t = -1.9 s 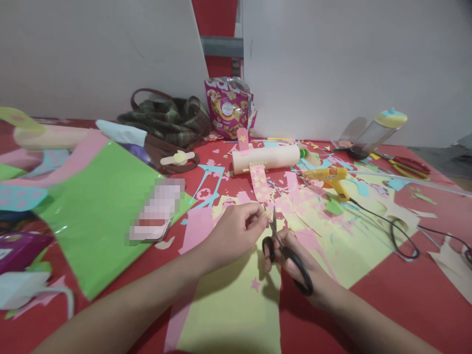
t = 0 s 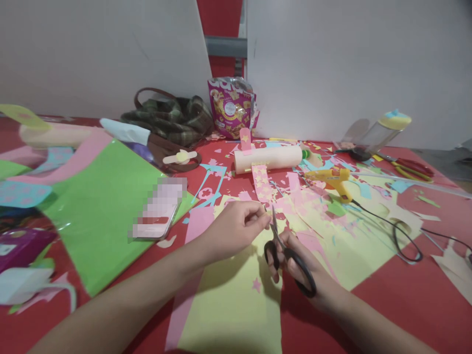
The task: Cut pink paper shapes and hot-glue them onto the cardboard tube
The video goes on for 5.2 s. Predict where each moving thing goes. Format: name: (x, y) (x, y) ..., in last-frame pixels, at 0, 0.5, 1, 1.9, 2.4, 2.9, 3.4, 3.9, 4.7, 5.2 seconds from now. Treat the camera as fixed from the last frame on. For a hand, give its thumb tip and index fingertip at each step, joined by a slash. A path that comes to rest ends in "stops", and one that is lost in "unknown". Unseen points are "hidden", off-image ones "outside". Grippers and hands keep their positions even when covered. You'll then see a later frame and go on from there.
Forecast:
small pink paper piece: (270, 214) (270, 215) (270, 217) (272, 220) (271, 219) (272, 220) (272, 222) (273, 224) (275, 226) (277, 227)
left hand: (271, 217)/(264, 233) (271, 218)/(266, 234) (273, 219)/(266, 234) (273, 220)/(261, 235) (273, 220)/(261, 235) (274, 221)/(264, 236) (275, 222)/(263, 239) (276, 224)/(266, 244) (278, 226)/(270, 247) (279, 227)/(273, 246)
right hand: (292, 261)/(283, 259) (290, 262)/(284, 260) (291, 259)/(286, 258) (293, 262)/(282, 256) (289, 261)/(283, 260) (287, 258)/(281, 259) (284, 259)/(281, 260) (281, 258)/(281, 262) (282, 258)/(281, 262) (285, 259)/(278, 259)

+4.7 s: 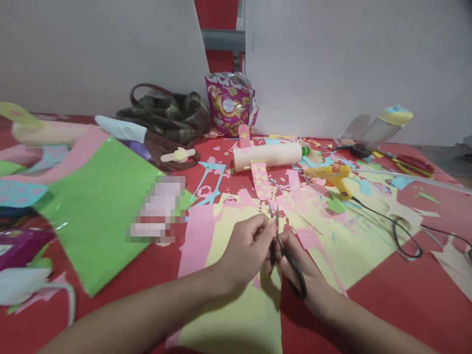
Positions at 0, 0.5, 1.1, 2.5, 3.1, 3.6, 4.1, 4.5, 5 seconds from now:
black-handled scissors: (282, 250) (285, 251) (284, 251) (301, 234) (299, 234) (301, 231) (285, 242) (280, 251) (281, 252)
small pink paper piece: (274, 224) (276, 225) (276, 226) (275, 245) (275, 246) (279, 242) (260, 206) (265, 214) (266, 217)
left hand: (277, 224)/(270, 245) (278, 225)/(272, 244) (278, 224)/(272, 245) (276, 250)/(260, 254) (271, 234)/(267, 246) (277, 239)/(269, 253) (263, 207)/(254, 221) (265, 214)/(254, 228) (266, 217)/(258, 231)
right hand: (281, 256)/(280, 260) (285, 257)/(277, 257) (284, 257)/(275, 257) (278, 245)/(295, 233) (277, 246)/(295, 236) (279, 241)/(297, 233) (278, 260)/(285, 247) (290, 270)/(280, 255) (289, 272)/(280, 256)

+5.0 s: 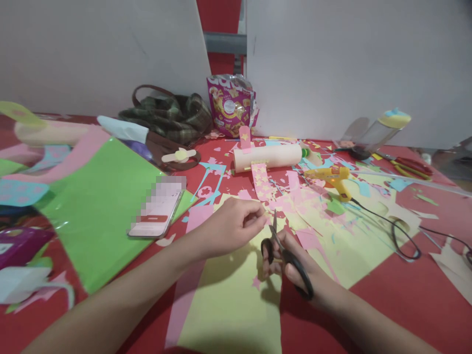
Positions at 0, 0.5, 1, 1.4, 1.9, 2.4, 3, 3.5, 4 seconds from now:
right hand: (289, 271)/(280, 256) (290, 268)/(279, 254) (293, 265)/(280, 257) (291, 264)/(281, 260) (289, 264)/(281, 261) (285, 266)/(282, 260) (285, 262)/(282, 259) (289, 261)/(283, 258) (290, 257)/(281, 255)

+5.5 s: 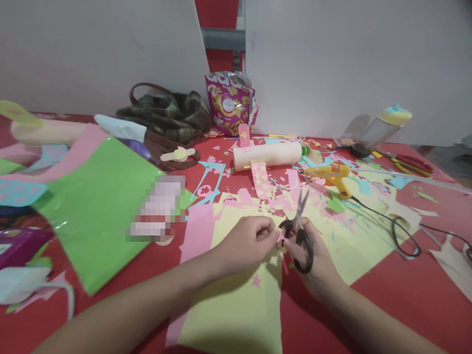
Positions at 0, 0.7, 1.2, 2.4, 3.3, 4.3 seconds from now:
black-handled scissors: (298, 230) (296, 233) (302, 230) (280, 251) stops
small pink paper piece: (280, 239) (279, 245) (284, 238) (266, 221) stops
left hand: (279, 233)/(269, 248) (274, 243)/(268, 255) (278, 235)/(274, 250) (265, 221)/(259, 234) stops
right hand: (283, 241)/(295, 235) (278, 247)/(295, 237) (283, 240)/(300, 232) (292, 275)/(281, 254) (295, 272)/(280, 255) (291, 273)/(281, 259)

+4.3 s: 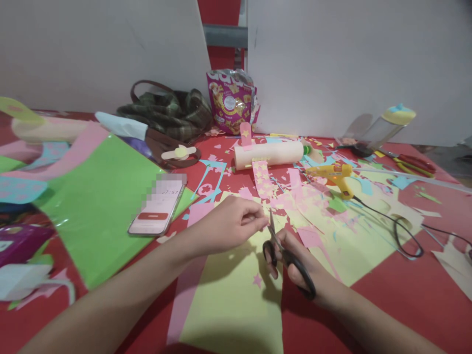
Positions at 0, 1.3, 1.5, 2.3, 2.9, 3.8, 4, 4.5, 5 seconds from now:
small pink paper piece: (268, 220) (267, 219) (268, 219) (272, 219) (274, 219) (276, 223) stops
left hand: (268, 221)/(259, 233) (267, 219)/(257, 233) (269, 220)/(256, 233) (275, 219)/(269, 234) (275, 219)/(269, 234) (277, 220)/(273, 238) (278, 221)/(274, 241) (278, 222)/(274, 242) (277, 225)/(270, 242)
right hand: (294, 273)/(283, 259) (287, 263)/(282, 255) (289, 263)/(282, 255) (292, 262)/(283, 255) (294, 262)/(284, 254) (289, 257)/(283, 254) (287, 256)/(283, 253) (284, 255)/(284, 255) (285, 256)/(286, 248)

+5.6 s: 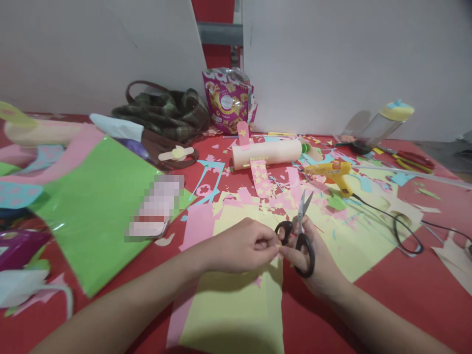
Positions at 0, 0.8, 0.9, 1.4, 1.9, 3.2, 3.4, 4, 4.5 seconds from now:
black-handled scissors: (298, 232) (303, 229) (304, 228) (304, 228) (283, 246) (281, 248) stops
small pink paper piece: (280, 248) (279, 241) (279, 241) (282, 239) (263, 207) (266, 219) stops
left hand: (278, 251)/(259, 258) (268, 232)/(265, 244) (267, 232)/(269, 243) (280, 235)/(278, 252) (264, 210)/(257, 225) (266, 219)/(260, 234) (265, 219)/(260, 234) (265, 220)/(260, 233) (263, 221)/(254, 235)
right hand: (278, 250)/(295, 235) (283, 241)/(298, 232) (283, 240)/(299, 232) (283, 238)/(298, 231) (289, 257)/(282, 249) (288, 263)/(280, 252) (288, 263)/(280, 252) (287, 260)/(282, 254) (283, 262)/(282, 255)

